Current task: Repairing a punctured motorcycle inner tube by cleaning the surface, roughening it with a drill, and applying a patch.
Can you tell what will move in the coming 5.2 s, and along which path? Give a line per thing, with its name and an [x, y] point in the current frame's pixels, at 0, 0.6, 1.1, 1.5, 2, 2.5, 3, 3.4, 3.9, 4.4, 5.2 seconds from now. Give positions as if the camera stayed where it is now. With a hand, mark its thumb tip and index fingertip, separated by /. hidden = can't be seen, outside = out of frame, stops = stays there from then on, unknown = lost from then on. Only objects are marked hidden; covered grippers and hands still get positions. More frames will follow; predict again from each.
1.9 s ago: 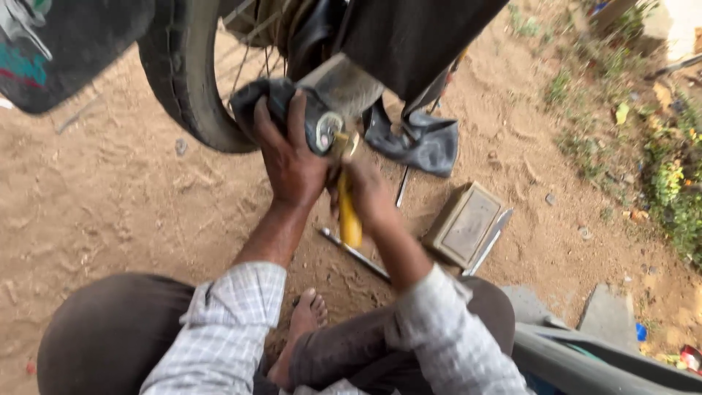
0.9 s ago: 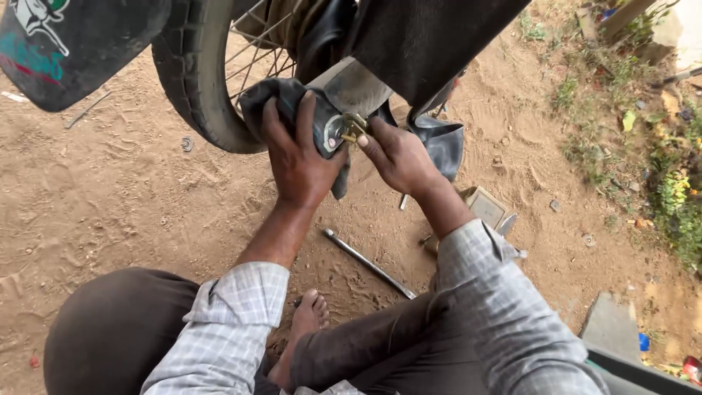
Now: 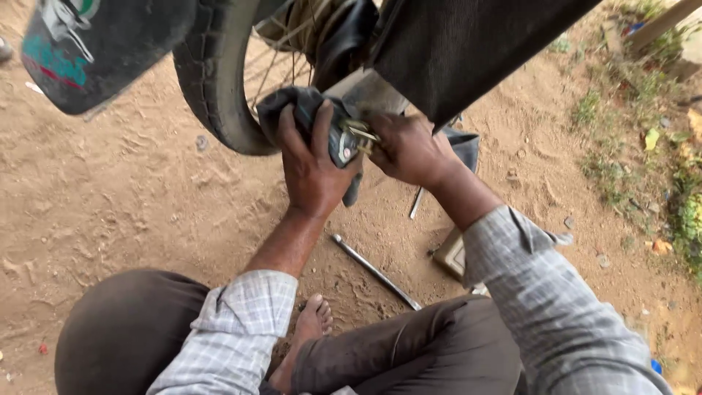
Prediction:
black rubber inner tube with valve: [331, 118] [326, 120] [330, 116] [329, 118] [333, 118] [345, 138] [336, 182] [327, 197] [303, 184] [307, 186] [308, 198]
yellow-handled patch roller: [377, 138] [372, 140] [391, 156] [374, 144] [418, 183] [506, 228] [501, 231] [487, 243] stops
clear plastic patch film: hidden hidden hidden hidden hidden hidden hidden hidden hidden [352, 194] [382, 205]
left hand: [359, 152]/[325, 104] [356, 155]/[324, 102] [355, 153]/[324, 102] [355, 153]/[323, 102] [358, 158]/[323, 100] [330, 133]/[319, 144] [300, 143]/[303, 139] [309, 188]/[313, 184] [318, 200]/[320, 200] [309, 197]/[315, 197] [251, 180]/[267, 178]
right hand: [378, 143]/[369, 120] [377, 146]/[376, 134] [386, 153]/[389, 151] [377, 144]/[373, 135] [406, 195]/[411, 174] [495, 238]/[507, 231] [472, 235]/[485, 226] [400, 214]/[398, 199] [338, 218]/[333, 199] [343, 217]/[343, 209] [399, 233]/[408, 196]

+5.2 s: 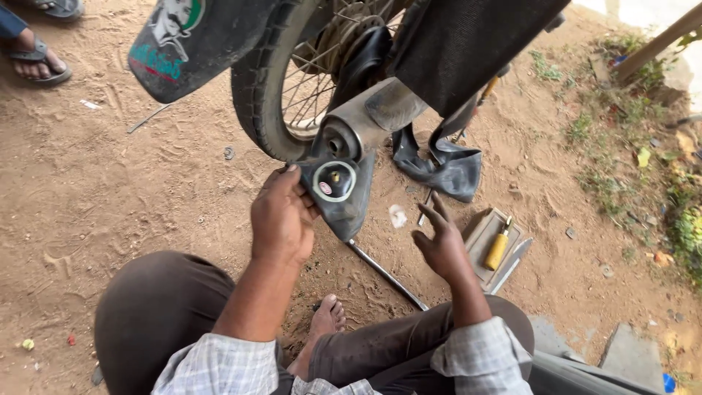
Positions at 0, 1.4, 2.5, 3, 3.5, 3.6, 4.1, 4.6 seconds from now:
black rubber inner tube with valve: [340, 189] [331, 251] [324, 180] [253, 135] [315, 186] [305, 184] [361, 216] [367, 202]
clear plastic patch film: [397, 216] [417, 265] stops
left hand: [294, 170]/[307, 171] [304, 233]/[312, 237] [383, 27]/[369, 4] [212, 195]/[231, 202] [197, 209]/[214, 210] [179, 206]/[194, 202] [328, 39]/[315, 66] [400, 212]/[342, 145]
right hand: [415, 234]/[423, 200] [346, 356]/[330, 341] [292, 239]/[290, 232] [304, 193]/[300, 186] [366, 183]/[367, 178] [372, 185]/[373, 183] [402, 233]/[399, 241] [326, 313]/[326, 308]

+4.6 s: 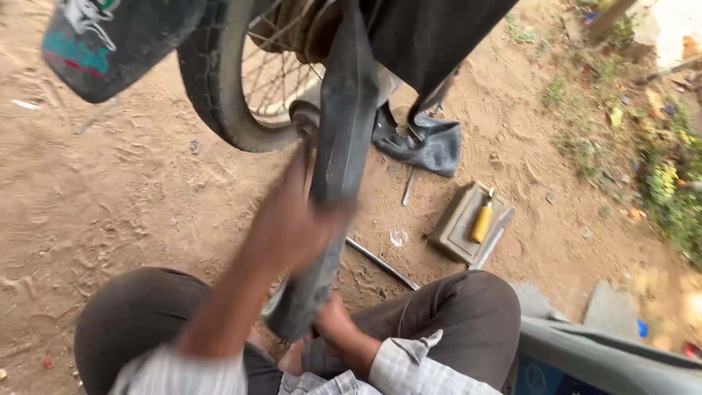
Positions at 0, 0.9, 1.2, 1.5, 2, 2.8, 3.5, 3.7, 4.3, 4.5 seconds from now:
black rubber inner tube with valve: [335, 187] [274, 201] [270, 215] [298, 243] [306, 268] [307, 236] [290, 215] [291, 213] [322, 216] [312, 204]
left hand: [364, 197]/[298, 129] [289, 94]/[279, 47] [244, 80]/[241, 53] [189, 180]/[227, 177] [312, 250]/[321, 245] [271, 232]/[297, 224] [283, 221]/[295, 221] [284, 220]/[294, 224] [307, 221]/[321, 219] [320, 223]/[330, 229]
right hand: [307, 302]/[307, 297] [332, 233]/[328, 234] [357, 269]/[344, 257] [388, 273]/[387, 253] [340, 312]/[340, 303] [336, 235]/[332, 231] [309, 238]/[311, 229] [321, 238]/[323, 234] [361, 193]/[365, 175] [340, 175]/[344, 162]

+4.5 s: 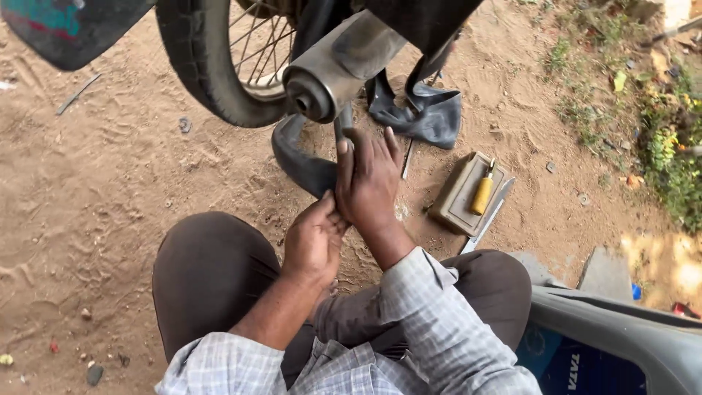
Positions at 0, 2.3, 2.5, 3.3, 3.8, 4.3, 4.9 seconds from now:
black rubber inner tube with valve: [318, 173] [323, 174] [286, 182] [312, 184] stops
red electric drill with grinding wheel: hidden hidden [458, 266] [411, 277] [411, 276] [412, 280] [411, 274]
left hand: [326, 194]/[336, 200] [300, 173]/[312, 164] [257, 182]/[276, 168] [296, 192]/[315, 192] [306, 198]/[324, 197] stops

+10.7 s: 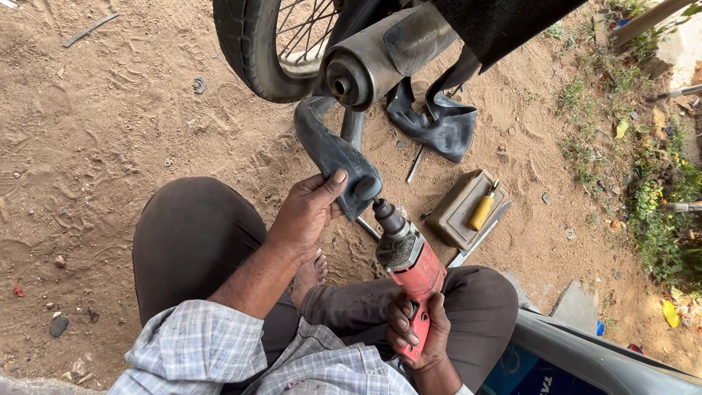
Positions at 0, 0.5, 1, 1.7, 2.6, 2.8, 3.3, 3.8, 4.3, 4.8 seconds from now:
left hand: [339, 175]/[353, 182] [332, 170]/[347, 174] [329, 165]/[345, 170] [336, 169]/[350, 180] [329, 162]/[345, 168] [324, 162]/[342, 167] [338, 171]/[352, 182] [338, 172]/[352, 177] [339, 173]/[351, 183] [333, 168]/[348, 173]

